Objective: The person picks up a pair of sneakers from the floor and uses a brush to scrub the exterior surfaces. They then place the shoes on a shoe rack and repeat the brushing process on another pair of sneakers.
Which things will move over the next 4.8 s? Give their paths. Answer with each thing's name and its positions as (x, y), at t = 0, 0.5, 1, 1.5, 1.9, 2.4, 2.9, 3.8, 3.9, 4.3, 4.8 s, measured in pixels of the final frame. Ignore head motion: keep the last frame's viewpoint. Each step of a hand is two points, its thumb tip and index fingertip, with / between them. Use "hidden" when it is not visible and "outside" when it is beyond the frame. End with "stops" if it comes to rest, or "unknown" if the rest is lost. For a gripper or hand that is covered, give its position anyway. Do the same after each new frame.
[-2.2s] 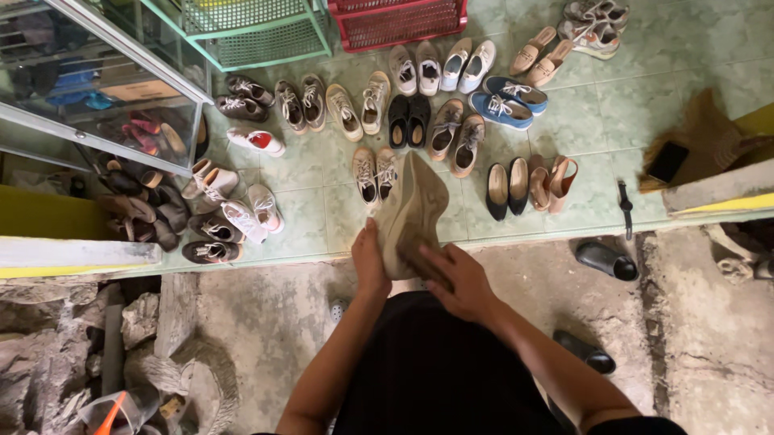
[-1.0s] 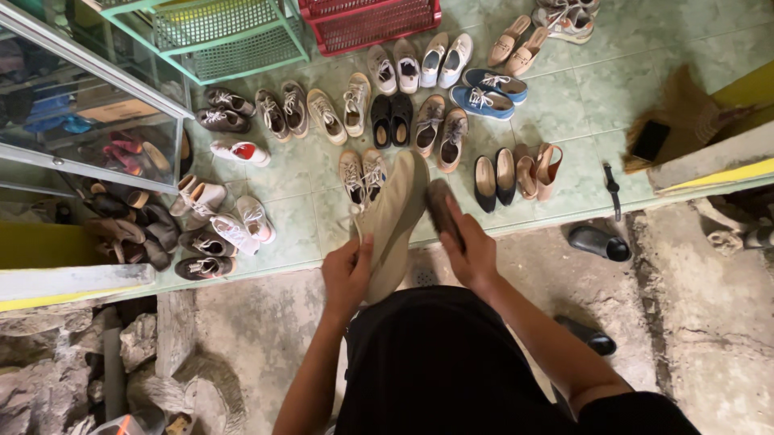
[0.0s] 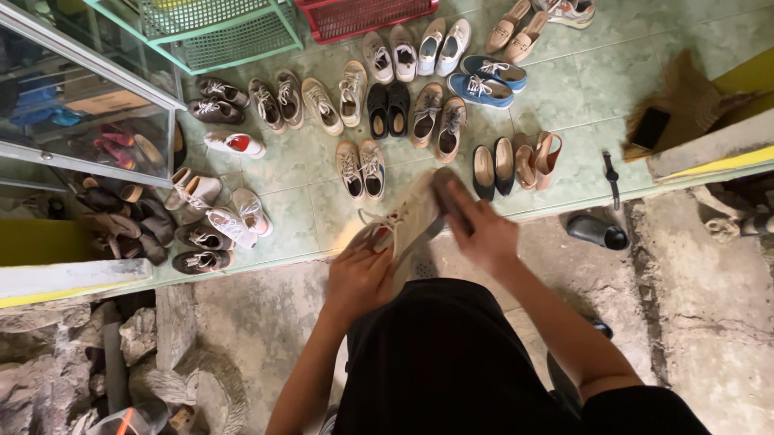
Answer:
beige sneaker with red insole: (404, 227) (405, 226) (397, 219) (384, 233) (362, 264) (314, 268) (236, 253) (208, 232) (207, 224) (209, 198) (175, 100)
dark shoe brush: (453, 202) (424, 254) (406, 263) (421, 228) (421, 222) (362, 256) (268, 277) (215, 246) (210, 238) (209, 204) (177, 101)
left hand: (390, 262)/(393, 244) (384, 254)/(382, 251) (369, 236)/(366, 248) (367, 245)/(366, 252) (359, 292)/(345, 259) (320, 297)/(306, 276) (212, 289)/(203, 271) (148, 298)/(129, 282) (155, 291)/(138, 275) (158, 245)/(140, 231) (141, 126)/(129, 115)
right hand: (447, 220)/(453, 185) (424, 275)/(421, 240) (409, 290)/(402, 250) (424, 243)/(419, 211) (429, 229)/(424, 212) (362, 255)/(350, 221) (243, 269)/(254, 279) (195, 239)/(205, 243) (192, 234)/(199, 235) (192, 200)/(198, 202) (159, 98)/(168, 100)

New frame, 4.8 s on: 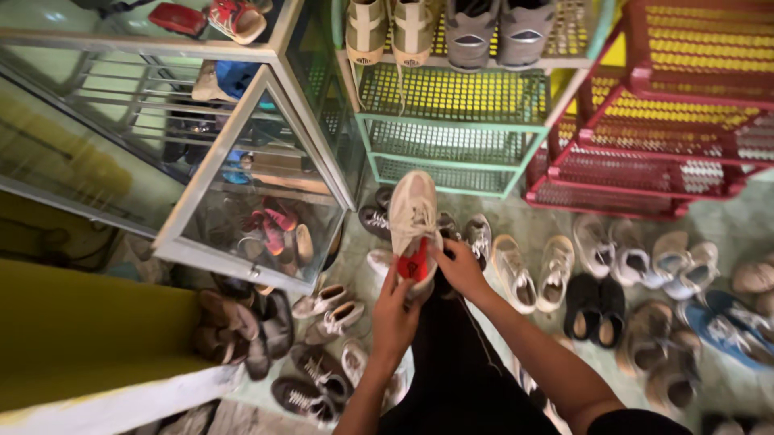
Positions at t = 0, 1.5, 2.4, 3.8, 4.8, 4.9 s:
beige sneaker with red insole: (414, 230) (387, 100) (377, 79) stops
beige sneaker with red insole: (380, 262) hidden hidden (397, 288) (425, 392) (421, 409)
dark shoe brush: (445, 256) (408, 109) (429, 127) (424, 292) outside outside
left hand: (422, 295)/(415, 278) (402, 153)/(394, 123) (402, 180)/(397, 162) (398, 285)/(396, 276) outside outside
right hand: (432, 249)/(431, 246) (399, 93)/(402, 93) (418, 120)/(417, 119) (409, 303)/(423, 303) outside outside

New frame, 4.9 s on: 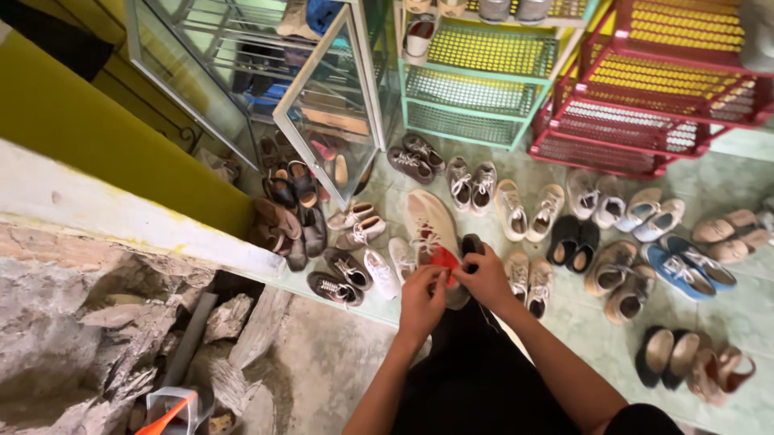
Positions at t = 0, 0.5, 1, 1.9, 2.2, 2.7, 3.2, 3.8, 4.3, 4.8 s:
beige sneaker with red insole: (434, 242) (423, 271) (471, 281) (644, 332) (657, 340) (649, 349) (670, 397) outside outside outside
dark shoe brush: (472, 253) (466, 289) (518, 319) (681, 400) (679, 406) (681, 422) outside outside outside outside
left hand: (444, 275)/(446, 272) (426, 300)/(428, 293) (464, 305)/(461, 300) (598, 346)/(604, 345) (601, 344)/(601, 342) (592, 347)/(601, 350) (625, 389)/(633, 391) outside/(605, 432) outside outside
right hand: (455, 270)/(465, 268) (446, 307)/(455, 301) (496, 333)/(507, 329) (651, 399)/(663, 405) (654, 410)/(663, 413) (658, 429)/(667, 432) outside outside outside outside

